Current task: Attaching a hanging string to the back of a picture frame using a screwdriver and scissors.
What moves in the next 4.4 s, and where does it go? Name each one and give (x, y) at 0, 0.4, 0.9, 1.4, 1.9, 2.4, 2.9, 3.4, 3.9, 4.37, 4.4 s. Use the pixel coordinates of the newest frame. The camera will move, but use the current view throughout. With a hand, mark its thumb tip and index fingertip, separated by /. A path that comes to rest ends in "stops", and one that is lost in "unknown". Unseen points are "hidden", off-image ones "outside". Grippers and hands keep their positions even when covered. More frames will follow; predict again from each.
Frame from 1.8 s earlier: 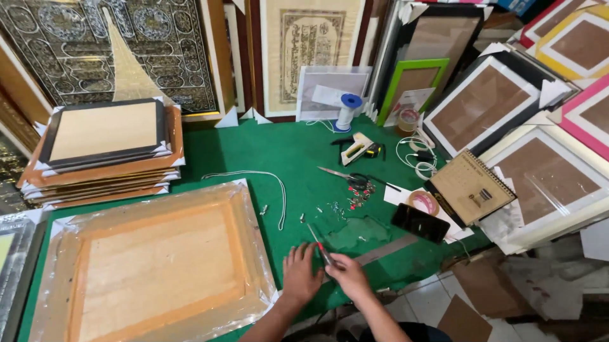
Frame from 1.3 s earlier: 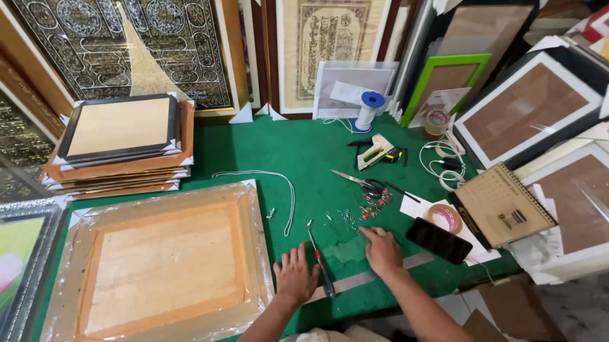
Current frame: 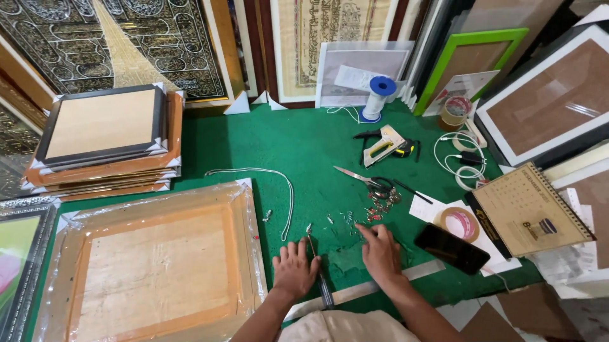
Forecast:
right hand: (367, 245)/(356, 225) (364, 246)/(350, 229) (371, 240)/(366, 220) (366, 242)/(354, 219) (360, 240)/(352, 218) (358, 240)/(346, 222) (352, 236)/(344, 211) (359, 240)/(350, 217) (355, 233)/(351, 207) (367, 217)/(365, 204) (369, 215)/(367, 204)

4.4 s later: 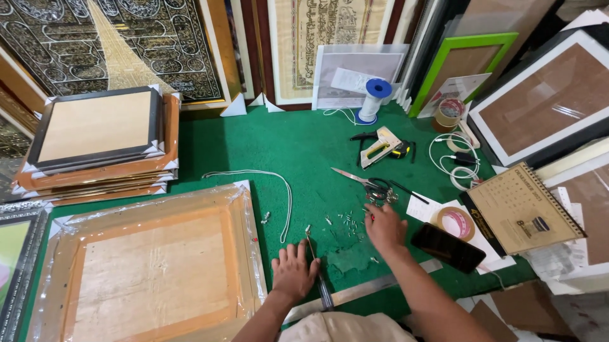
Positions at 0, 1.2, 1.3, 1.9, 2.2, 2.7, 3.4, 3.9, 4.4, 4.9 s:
small metal ring hanger: (307, 229) (309, 232) (308, 237) (309, 242) (309, 246) (309, 253) (311, 257) (308, 245) (309, 233) (308, 245)
small silver screw: hidden (326, 236) (324, 234) (315, 239) (314, 243) (313, 250) (315, 254) (311, 242) (314, 231) (312, 241)
left hand: (319, 259)/(304, 240) (308, 234)/(308, 234) (309, 238)/(308, 237) (309, 241)/(310, 239) (309, 245)/(308, 240) (312, 253)/(309, 250) (316, 259)/(314, 253) (311, 250)/(309, 242) (313, 236)/(307, 232) (312, 247)/(297, 242)
right hand: (367, 215)/(366, 204) (328, 241)/(324, 235) (326, 239)/(323, 231) (315, 241)/(313, 239) (315, 244)/(314, 246) (316, 252)/(312, 253) (318, 256)/(315, 254) (312, 245)/(308, 248) (315, 237)/(313, 236) (314, 247)/(312, 247)

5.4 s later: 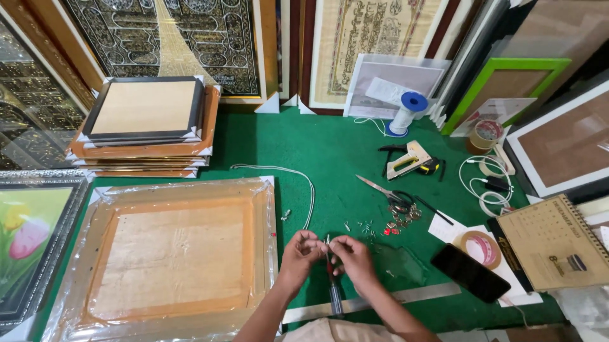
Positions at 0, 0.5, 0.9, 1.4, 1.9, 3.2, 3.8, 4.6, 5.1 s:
small metal ring hanger: (324, 246) (326, 247) (327, 249) (317, 239) (308, 240) (246, 258) (261, 242) (298, 231) (293, 231)
small silver screw: (328, 243) (331, 245) (333, 247) (346, 225) hidden hidden hidden hidden hidden
small silver screw: hidden hidden hidden hidden hidden (281, 232) (283, 239) (303, 230) (299, 230)
left hand: (325, 247)/(316, 241) (326, 249)/(322, 242) (325, 251)/(320, 241) (315, 245)/(309, 234) (308, 243)/(303, 236) (243, 263)/(248, 256) (255, 237)/(260, 241) (298, 230)/(300, 232) (294, 234)/(296, 234)
right hand: (333, 245)/(330, 246) (334, 248)/(329, 242) (337, 252)/(333, 244) (347, 221)/(348, 219) (342, 225)/(346, 225) (282, 235)/(281, 234) (283, 241)/(281, 240) (305, 232)/(302, 229) (300, 233)/(305, 220)

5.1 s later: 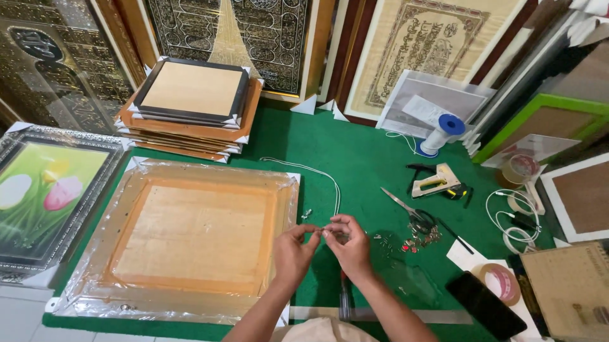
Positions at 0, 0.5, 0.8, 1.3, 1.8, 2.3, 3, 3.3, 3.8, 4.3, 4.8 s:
small metal ring hanger: (319, 230) (311, 234) (319, 234) (321, 228) (321, 223) (327, 223) (327, 226) (326, 226) (326, 226) (327, 228) (293, 224)
small silver screw: (324, 230) (329, 229) (330, 229) (326, 228) (325, 225) (331, 223) (332, 226) (330, 225) (331, 225) (332, 227) (361, 224)
left hand: (320, 233)/(321, 233) (304, 234)/(314, 231) (317, 234)/(311, 223) (322, 231)/(319, 226) (322, 229)/(323, 223) (317, 233)/(328, 223) (326, 231)/(327, 224) (324, 231)/(323, 223) (325, 229)/(319, 224) (326, 230)/(311, 222) (293, 224)/(278, 220)
right hand: (324, 233)/(331, 221) (331, 231)/(338, 220) (331, 232)/(332, 224) (328, 232)/(330, 218) (327, 230)/(331, 213) (330, 226)/(334, 211) (333, 227)/(336, 213) (332, 229)/(337, 213) (332, 226)/(339, 214) (333, 226)/(348, 226) (359, 223)/(359, 227)

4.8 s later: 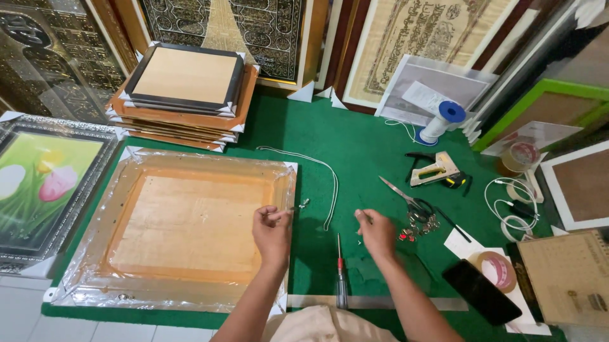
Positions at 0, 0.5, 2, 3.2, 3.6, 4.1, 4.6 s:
small metal ring hanger: (289, 213) (285, 218) (329, 225) (324, 226) stops
small silver screw: hidden hidden hidden hidden (353, 221) (331, 221) (329, 224)
left hand: (290, 213)/(274, 209) (282, 220)/(268, 214) (329, 227)/(317, 217) (324, 226)/(312, 218) stops
right hand: (356, 212)/(356, 216) (356, 225)/(354, 222) (335, 229)/(339, 210) (359, 224)/(359, 221) (355, 223)/(357, 221) (334, 223)/(329, 214) (332, 227)/(333, 208)

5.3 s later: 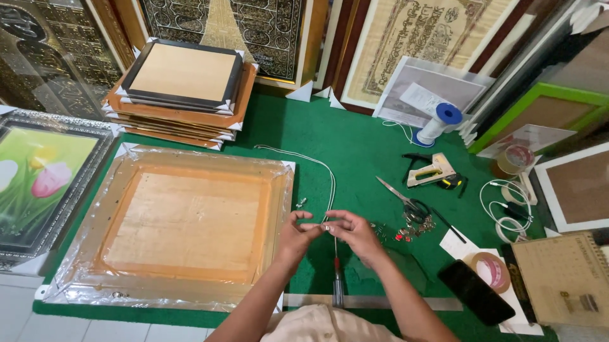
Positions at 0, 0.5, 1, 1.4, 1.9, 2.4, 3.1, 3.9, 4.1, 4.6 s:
small silver screw: (327, 227) (331, 230) (327, 227) (328, 222) (370, 222) hidden hidden hidden hidden hidden
small silver screw: hidden hidden hidden hidden hidden (352, 231) (323, 225) (329, 223) stops
left hand: (326, 228)/(312, 216) (329, 231)/(314, 217) (323, 229)/(305, 215) (323, 225)/(321, 220) (320, 224)/(314, 222) (319, 229)/(318, 223) (321, 227)/(319, 222) (330, 227)/(330, 222) (326, 228)/(324, 218) (328, 227)/(308, 219)
right hand: (328, 229)/(325, 211) (327, 231)/(329, 212) (330, 230)/(336, 216) (329, 224)/(340, 213) (370, 226)/(366, 219) (352, 234)/(355, 233) (321, 227)/(321, 226) (331, 222)/(329, 223) stops

